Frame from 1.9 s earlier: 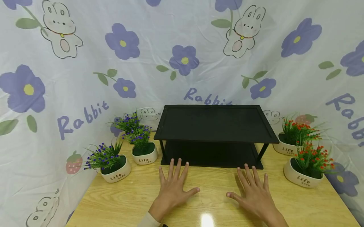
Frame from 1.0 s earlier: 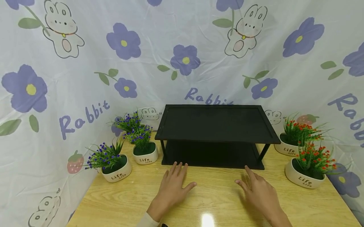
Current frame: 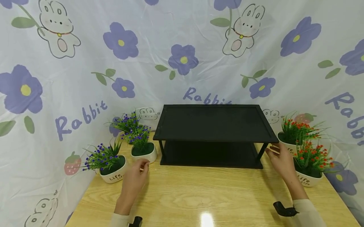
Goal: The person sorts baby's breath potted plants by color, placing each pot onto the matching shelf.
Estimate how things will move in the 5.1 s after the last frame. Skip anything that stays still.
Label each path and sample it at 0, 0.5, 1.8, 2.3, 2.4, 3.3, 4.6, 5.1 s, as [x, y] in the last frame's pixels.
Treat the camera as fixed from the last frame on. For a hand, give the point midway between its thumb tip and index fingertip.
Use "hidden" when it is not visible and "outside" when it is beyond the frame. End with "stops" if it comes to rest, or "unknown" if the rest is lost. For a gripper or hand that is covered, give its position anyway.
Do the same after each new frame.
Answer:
purple flowers in white pot: [111, 168] [111, 168] [112, 166] [112, 167] [113, 167] [118, 168] [158, 166] [178, 164]
left hand: [144, 162] [114, 168] [109, 165] [109, 166] [109, 166] [116, 167] [155, 166] [173, 165]
right hand: [262, 144] [258, 143] [255, 144] stops

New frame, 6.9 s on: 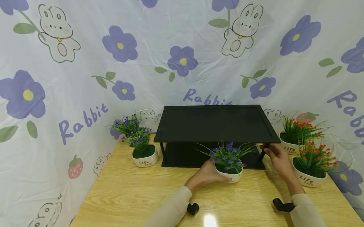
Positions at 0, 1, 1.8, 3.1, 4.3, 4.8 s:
purple flowers in white pot: [229, 165] [232, 159] [235, 150] [238, 148] stops
left hand: [223, 166] [225, 155] [226, 143] [228, 142] [230, 141] [224, 142]

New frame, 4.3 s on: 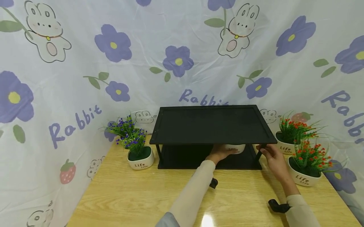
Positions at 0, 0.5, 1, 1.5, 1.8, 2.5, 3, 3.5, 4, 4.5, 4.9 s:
left hand: [226, 142] [220, 143] [208, 145] [196, 153] [185, 153] [151, 154] [125, 156] [125, 156] [130, 157] [133, 157] [134, 156]

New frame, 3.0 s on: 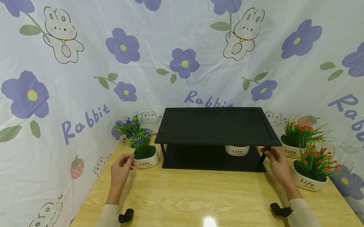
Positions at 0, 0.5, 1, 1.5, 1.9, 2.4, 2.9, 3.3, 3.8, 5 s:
purple flowers in white pot: [145, 153] [145, 153] [145, 152] [145, 153] [146, 153] [146, 155] [149, 158] [152, 161] [161, 166] [200, 172]
left hand: [130, 155] [131, 155] [136, 155] [138, 156] [139, 155] [140, 156] [144, 159] [147, 164] [157, 169] [194, 172]

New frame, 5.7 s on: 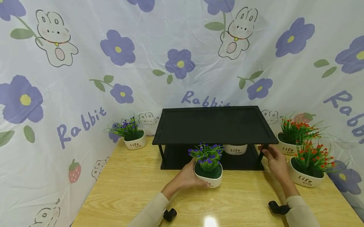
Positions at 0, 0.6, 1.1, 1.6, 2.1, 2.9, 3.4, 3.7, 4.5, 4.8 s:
purple flowers in white pot: [208, 169] [209, 161] [210, 156] [210, 151] stops
left hand: [200, 167] [201, 160] [203, 151] [203, 144] [204, 142] [205, 142] [205, 143] [202, 144] [188, 146] [182, 151]

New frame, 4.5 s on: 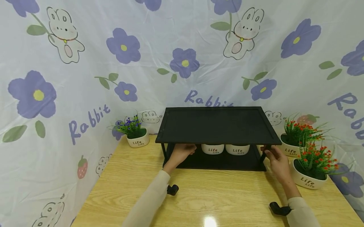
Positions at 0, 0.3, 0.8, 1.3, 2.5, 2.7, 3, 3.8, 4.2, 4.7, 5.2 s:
left hand: [190, 145] [184, 150] [172, 153] [153, 149] [128, 138] [128, 137] [127, 136] [131, 138] stops

